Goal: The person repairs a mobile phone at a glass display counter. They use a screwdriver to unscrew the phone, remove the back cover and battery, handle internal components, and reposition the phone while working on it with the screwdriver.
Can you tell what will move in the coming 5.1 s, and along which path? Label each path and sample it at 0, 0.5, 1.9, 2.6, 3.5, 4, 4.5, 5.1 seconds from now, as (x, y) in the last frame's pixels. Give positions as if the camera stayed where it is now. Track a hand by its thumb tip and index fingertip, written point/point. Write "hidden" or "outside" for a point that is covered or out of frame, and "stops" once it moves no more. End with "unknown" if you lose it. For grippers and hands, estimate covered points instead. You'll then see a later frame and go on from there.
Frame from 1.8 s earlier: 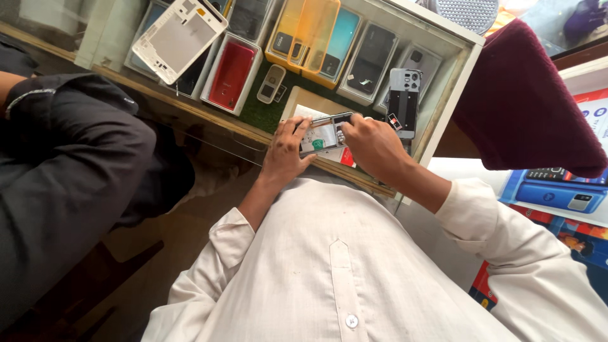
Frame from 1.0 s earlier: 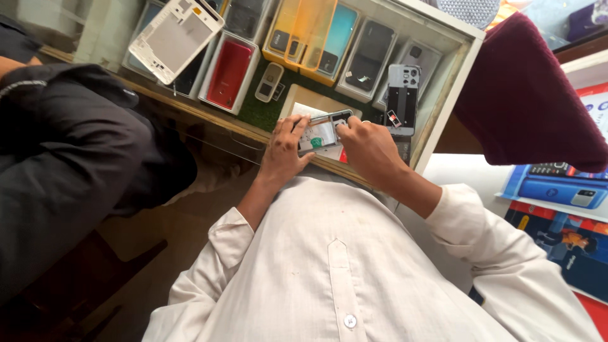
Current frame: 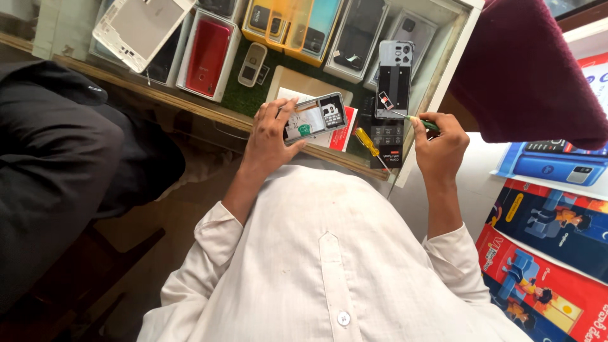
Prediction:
opened smartphone with exposed internals: (313, 117) (313, 115) (296, 114) (296, 114) (313, 118) stops
green-handled screwdriver: (418, 121) (422, 119) (379, 117) (380, 119) (381, 110) (378, 104) (368, 96) (365, 92)
left hand: (304, 144)/(296, 96) (314, 120)/(309, 94) (336, 103)/(344, 112) (341, 109)/(348, 118) (305, 146)/(296, 100) (307, 142)/(296, 102) stops
right hand: (413, 118)/(422, 116) (417, 115)/(425, 114) (375, 120)/(380, 112) (378, 118)/(382, 111) (376, 109)/(382, 103) (373, 103)/(378, 98) (357, 95)/(365, 90) (353, 93)/(361, 87)

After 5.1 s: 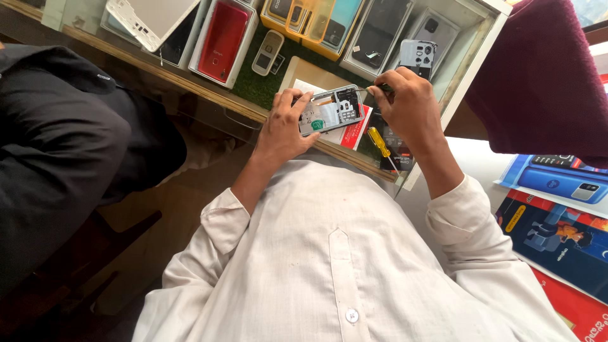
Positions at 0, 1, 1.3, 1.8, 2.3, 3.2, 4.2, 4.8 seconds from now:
green-handled screwdriver: (380, 89) (364, 72) (365, 68) (365, 90) (366, 81) (365, 78) hidden hidden
right hand: (368, 89)/(376, 84) (358, 87)/(367, 82) (359, 83)/(372, 78) (360, 100)/(373, 95) (355, 94)/(372, 86) (358, 88)/(371, 83) (355, 92)/(370, 85) (353, 88)/(371, 84)

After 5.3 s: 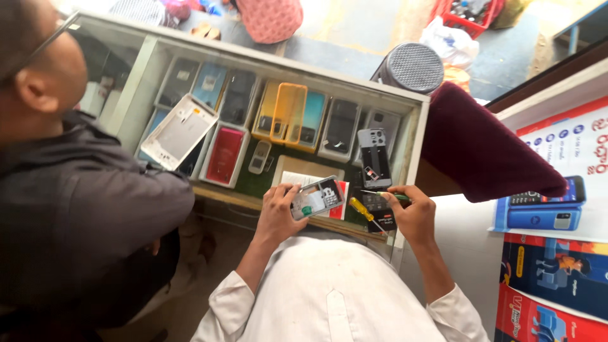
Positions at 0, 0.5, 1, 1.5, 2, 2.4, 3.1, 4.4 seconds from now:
green-handled screwdriver: (388, 195) (406, 190) (410, 190) (401, 188) (402, 182) (392, 176) (371, 172) (361, 175)
left hand: (306, 219)/(299, 185) (305, 216)/(306, 178) (308, 219)/(305, 179) (311, 219)/(305, 177) (304, 205)/(295, 175) (316, 170)/(324, 169) (329, 161)/(342, 166) (324, 161)/(331, 166)
right hand: (385, 192)/(390, 188) (399, 188)/(406, 186) (406, 188)/(414, 186) (399, 186)/(405, 184) (400, 180)/(405, 178) (391, 173)/(394, 171) (369, 171)/(372, 167) (359, 174)/(363, 168)

